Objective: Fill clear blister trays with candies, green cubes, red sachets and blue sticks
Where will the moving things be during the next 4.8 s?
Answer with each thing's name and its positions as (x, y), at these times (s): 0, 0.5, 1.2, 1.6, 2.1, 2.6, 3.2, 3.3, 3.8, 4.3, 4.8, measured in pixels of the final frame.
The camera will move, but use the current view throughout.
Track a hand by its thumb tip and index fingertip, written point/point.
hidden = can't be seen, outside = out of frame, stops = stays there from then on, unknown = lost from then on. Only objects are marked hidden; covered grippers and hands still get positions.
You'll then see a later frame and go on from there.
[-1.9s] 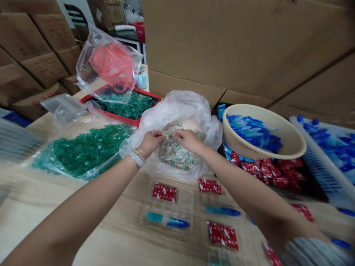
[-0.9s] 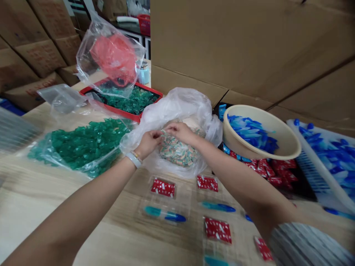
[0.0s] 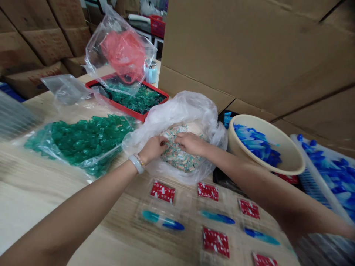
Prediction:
small bunch of green-white candies: hidden hidden hidden hidden hidden hidden hidden hidden hidden (245, 191) (235, 196)
left hand: (166, 146)/(170, 144) (164, 146)/(169, 144) (169, 146)/(174, 144) (172, 145)/(177, 145) (171, 144)/(177, 143) (170, 145)/(176, 143) (188, 194)/(190, 191) (190, 204)/(190, 204) (186, 205)/(188, 206) (209, 191)/(211, 185) (222, 201)/(228, 199)
right hand: (180, 146)/(175, 145) (182, 148)/(179, 147) (178, 146)/(176, 143) (180, 145)/(178, 144) (180, 145)/(178, 146) (179, 146)/(177, 145) (189, 141)/(190, 138) (189, 142)/(191, 139) (190, 151)/(185, 147) (246, 192)/(243, 190) (245, 204)/(234, 200)

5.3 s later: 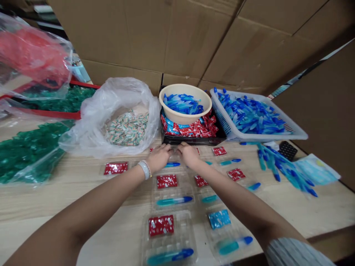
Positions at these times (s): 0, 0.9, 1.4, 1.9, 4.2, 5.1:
white plastic bag of candies: (115, 118) (116, 119) (114, 118) (101, 107) (114, 110) (121, 121)
left hand: (169, 155)/(173, 154) (111, 122)/(115, 125) (121, 139)/(124, 135) (118, 125)/(122, 122) (85, 106)/(87, 109) (112, 124)/(111, 126)
right hand: (180, 151)/(179, 152) (133, 115)/(131, 115) (147, 136)/(145, 135) (123, 90)/(118, 92) unknown

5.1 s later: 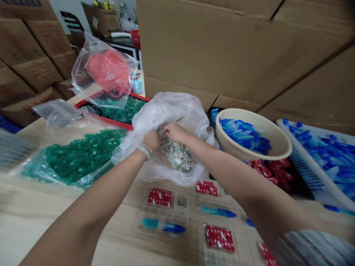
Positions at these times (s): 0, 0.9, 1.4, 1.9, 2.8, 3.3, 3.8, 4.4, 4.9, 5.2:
left hand: (161, 140)/(159, 141) (151, 156)/(154, 154) unknown
right hand: (167, 133)/(163, 133) (166, 151)/(165, 153) (160, 154)/(160, 155) (161, 156)/(159, 156) (158, 160)/(156, 157) (159, 148)/(157, 148) (157, 152)/(154, 153) (160, 155)/(156, 154) (166, 160)/(164, 160) (166, 160)/(165, 161)

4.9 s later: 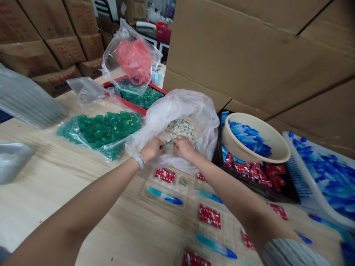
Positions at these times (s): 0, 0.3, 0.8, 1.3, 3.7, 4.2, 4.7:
small bunch of green-white candies: hidden hidden hidden hidden hidden (165, 146) (214, 172)
small bunch of green-white candies: hidden hidden hidden hidden hidden (169, 147) (262, 178)
right hand: (174, 146)/(173, 146) (175, 146)/(173, 147) (171, 145)/(167, 146) (172, 146)/(168, 149) (172, 150)/(170, 147) (172, 148)/(171, 148) (260, 179)/(258, 180)

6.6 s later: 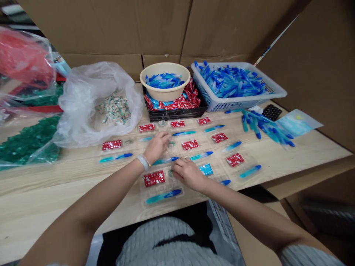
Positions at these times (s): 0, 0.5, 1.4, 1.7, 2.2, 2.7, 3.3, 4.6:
white plastic bag of candies: (100, 105) (100, 105) (100, 105) (100, 105) (98, 106) (109, 114) (104, 110) (104, 110)
left hand: (168, 141)/(172, 138) (163, 136)/(166, 134) (159, 124)/(160, 123) (159, 125)/(161, 126) (101, 115)/(105, 116) (100, 108)/(103, 107) (105, 109)/(106, 107) (101, 110)/(102, 103)
right hand: (175, 172)/(175, 171) (174, 140)/(173, 140) (164, 124)/(162, 123) (163, 124)/(162, 125) (120, 112)/(125, 118) (107, 100)/(106, 102) (111, 106)/(107, 106) (107, 107)/(108, 108)

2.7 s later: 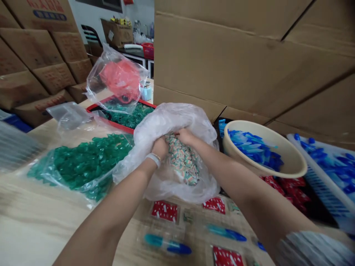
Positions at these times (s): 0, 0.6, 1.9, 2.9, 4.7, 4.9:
left hand: (167, 143)/(168, 141) (173, 147)/(174, 145) (168, 148)/(171, 139) (167, 159)/(171, 155) (166, 159)/(168, 161) (169, 151)/(171, 152)
right hand: (176, 136)/(173, 136) (179, 146)/(174, 143) (177, 149)/(176, 147) (174, 161)/(171, 159) (168, 175)/(167, 174) (171, 175)/(169, 174)

